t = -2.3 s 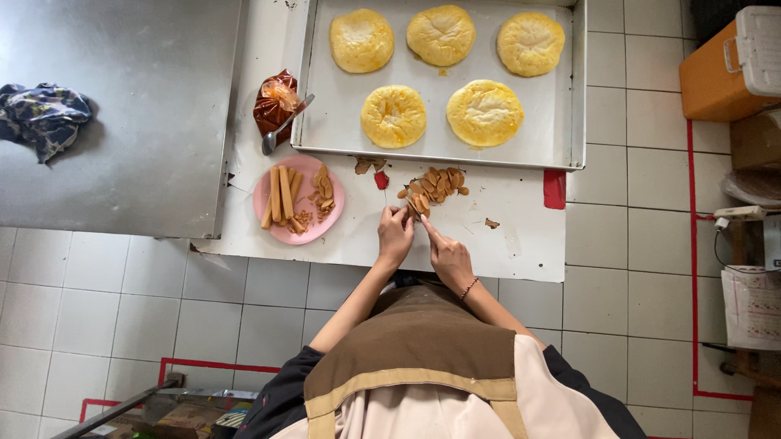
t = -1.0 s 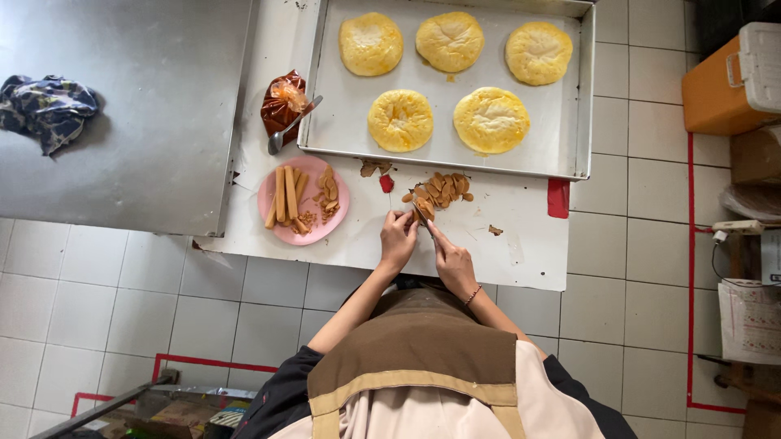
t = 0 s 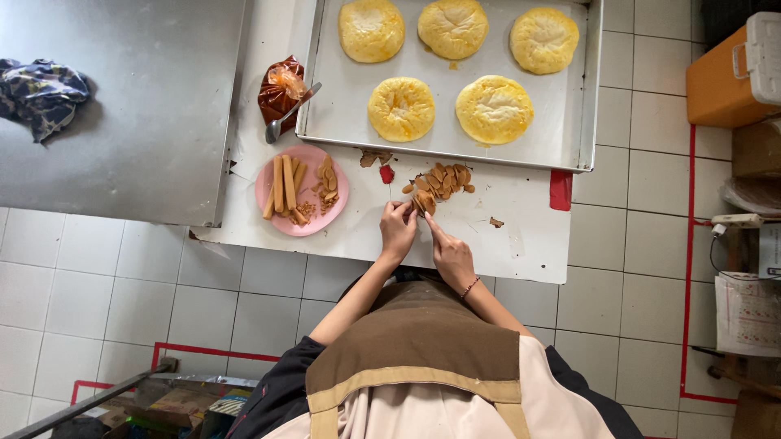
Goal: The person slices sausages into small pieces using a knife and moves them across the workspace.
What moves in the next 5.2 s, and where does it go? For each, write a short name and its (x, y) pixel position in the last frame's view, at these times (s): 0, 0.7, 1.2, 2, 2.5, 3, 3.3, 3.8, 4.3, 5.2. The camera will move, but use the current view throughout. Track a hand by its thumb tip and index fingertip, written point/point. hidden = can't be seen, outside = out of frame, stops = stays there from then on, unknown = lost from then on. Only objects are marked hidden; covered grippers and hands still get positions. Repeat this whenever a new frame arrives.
small knife with blue handle: (425, 213) (420, 214) (453, 224) (435, 215) (428, 210) (430, 220) (430, 212) stops
tan sausage: (278, 184) (278, 184) (295, 170) (406, 217) (417, 223) stops
left hand: (415, 211)/(411, 204) (410, 207)/(408, 200) (313, 163)/(298, 161) (407, 212)/(401, 214) (420, 222)/(413, 199) (420, 220)/(415, 194) (423, 224)/(420, 206) (417, 221)/(412, 200) stops
right hand: (433, 237)/(426, 211) (433, 236)/(422, 213) (466, 227)/(453, 209) (440, 229)/(439, 205) (432, 231)/(430, 207) (435, 237)/(434, 215) (436, 233)/(437, 209) (434, 234)/(430, 211) stops

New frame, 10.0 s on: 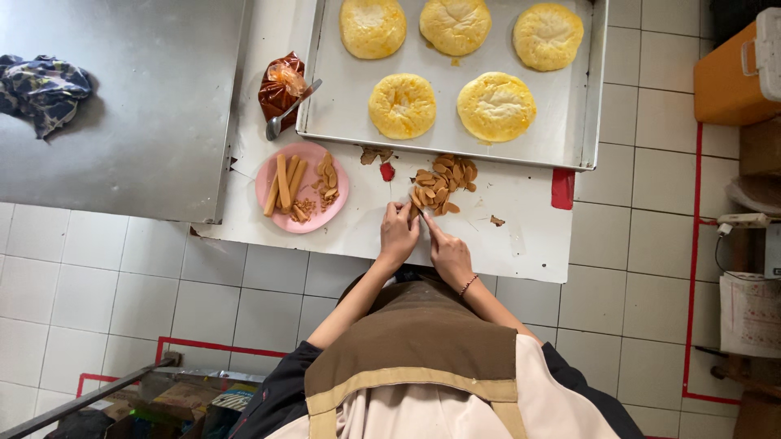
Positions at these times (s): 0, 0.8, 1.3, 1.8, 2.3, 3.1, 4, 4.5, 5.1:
small knife with blue handle: (423, 215) (423, 213) (423, 215) (432, 210) (423, 216) (424, 214) (423, 217) (423, 222) (414, 229)
left hand: (417, 218)/(410, 202) (416, 217)/(409, 200) (415, 216)/(411, 202) (413, 215)/(395, 188) (414, 213)/(398, 190) (411, 214)/(399, 192) (411, 211)/(400, 194) (410, 209)/(397, 194) (308, 181)/(297, 176)

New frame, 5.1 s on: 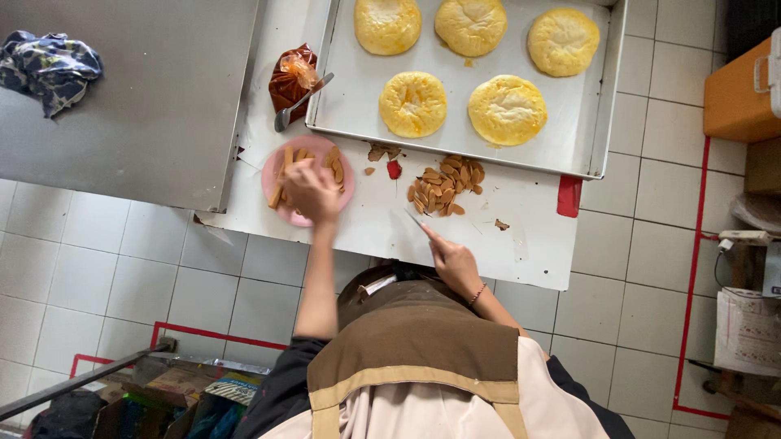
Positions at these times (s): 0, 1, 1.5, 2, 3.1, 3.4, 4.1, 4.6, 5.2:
small knife with blue handle: (422, 227) (439, 206) (445, 213) (458, 213) (432, 215) stops
tan sausage: (290, 172) (369, 176) (377, 165) (418, 186) (419, 215) stops
left hand: (319, 171)/(309, 165) (373, 175)/(364, 172) (374, 179)/(371, 164) (421, 186)/(421, 184) (422, 212)/(418, 198) stops
right hand: (433, 243)/(425, 222) (439, 232)/(443, 203) (446, 232)/(449, 204) (460, 231)/(465, 203) (438, 239)/(436, 214) stops

